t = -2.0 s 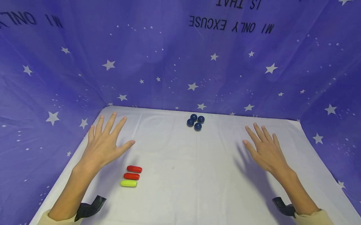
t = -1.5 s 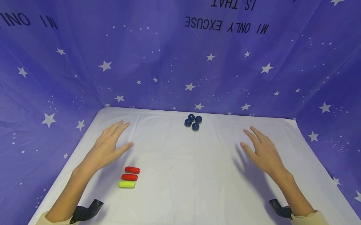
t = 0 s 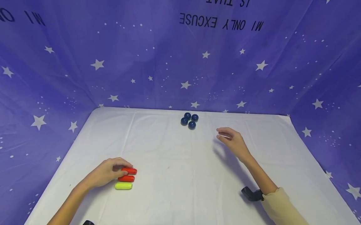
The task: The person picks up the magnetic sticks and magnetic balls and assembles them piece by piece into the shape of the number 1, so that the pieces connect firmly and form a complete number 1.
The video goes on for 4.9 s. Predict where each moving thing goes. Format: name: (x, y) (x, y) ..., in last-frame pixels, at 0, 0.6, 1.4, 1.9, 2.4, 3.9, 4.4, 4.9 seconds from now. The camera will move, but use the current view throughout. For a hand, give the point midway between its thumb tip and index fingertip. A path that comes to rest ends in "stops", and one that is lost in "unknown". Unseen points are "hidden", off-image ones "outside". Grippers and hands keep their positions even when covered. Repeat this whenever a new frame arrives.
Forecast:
red magnetic stick: (129, 171) (129, 171) (129, 170) (131, 167) (142, 153) (166, 135) (173, 134) (175, 133)
left hand: (128, 171) (129, 171) (130, 171) (130, 168) (140, 155) (165, 136) (173, 135) (176, 134)
right hand: (217, 134) (203, 128) (195, 124) (193, 123) (192, 123) stops

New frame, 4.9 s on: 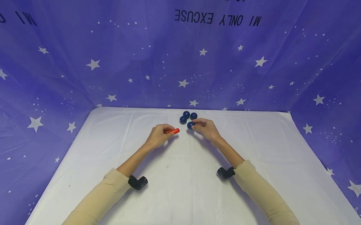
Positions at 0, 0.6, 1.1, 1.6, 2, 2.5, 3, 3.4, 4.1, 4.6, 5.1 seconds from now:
red magnetic stick: (174, 132) (178, 131) (181, 130) (183, 130) (183, 129) (184, 129) (186, 130) (187, 130) (193, 134) (200, 134) (205, 136)
dark blue magnetic ball: (191, 126) (191, 126) (191, 127) (191, 127) (192, 127) (192, 126) (192, 126) (193, 125) (198, 126) (204, 126) (207, 127)
left hand: (174, 133) (178, 132) (181, 131) (183, 131) (184, 131) (184, 130) (185, 132) (186, 133) (184, 131) (182, 127) (181, 124)
right hand: (191, 124) (192, 125) (192, 126) (192, 126) (193, 126) (193, 125) (192, 125) (193, 125) (198, 125) (204, 125) (208, 126)

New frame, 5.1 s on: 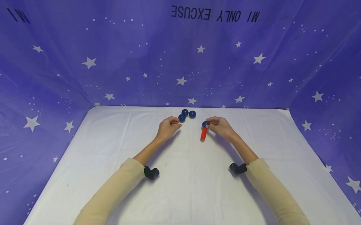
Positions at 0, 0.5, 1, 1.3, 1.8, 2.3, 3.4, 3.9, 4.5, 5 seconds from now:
dark blue magnetic ball: (182, 118) (182, 118) (181, 117) (181, 117) (182, 117) (182, 118) (200, 131) (204, 137) (208, 141) (208, 141)
left hand: (179, 123) (180, 119) (181, 118) (182, 117) (181, 116) (182, 118) (201, 131) (204, 138) (207, 142) (208, 142)

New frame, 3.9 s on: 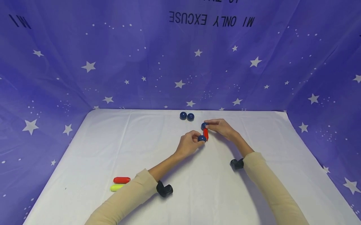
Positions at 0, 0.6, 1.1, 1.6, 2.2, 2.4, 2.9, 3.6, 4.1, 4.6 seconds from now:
right hand: (205, 125) (205, 125) (205, 125) (205, 125) (205, 124) (205, 124) (205, 123) (209, 126) (209, 137) (209, 139)

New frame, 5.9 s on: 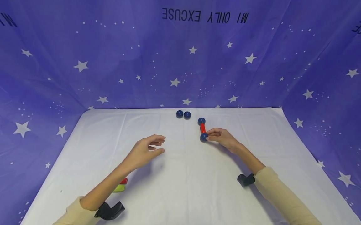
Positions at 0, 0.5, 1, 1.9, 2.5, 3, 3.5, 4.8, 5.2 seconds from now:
red magnetic stick: (124, 181) (124, 181) (124, 181) (120, 179) (128, 171) (149, 160) (170, 153) (203, 150) (205, 148)
left hand: (163, 145) (127, 165) (121, 177) (122, 179) (129, 171) (149, 159) (170, 152) (202, 150) (204, 147)

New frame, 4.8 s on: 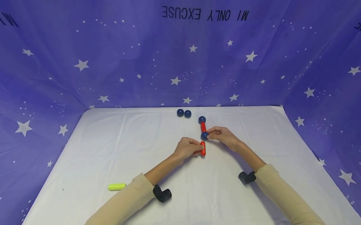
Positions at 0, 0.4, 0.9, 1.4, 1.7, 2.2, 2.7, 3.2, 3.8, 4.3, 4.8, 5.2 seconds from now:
left hand: (203, 148) (205, 146) (205, 144) (206, 144) (206, 144) (206, 144) (206, 144) (205, 144) (189, 128) (178, 116) (178, 112) (179, 111)

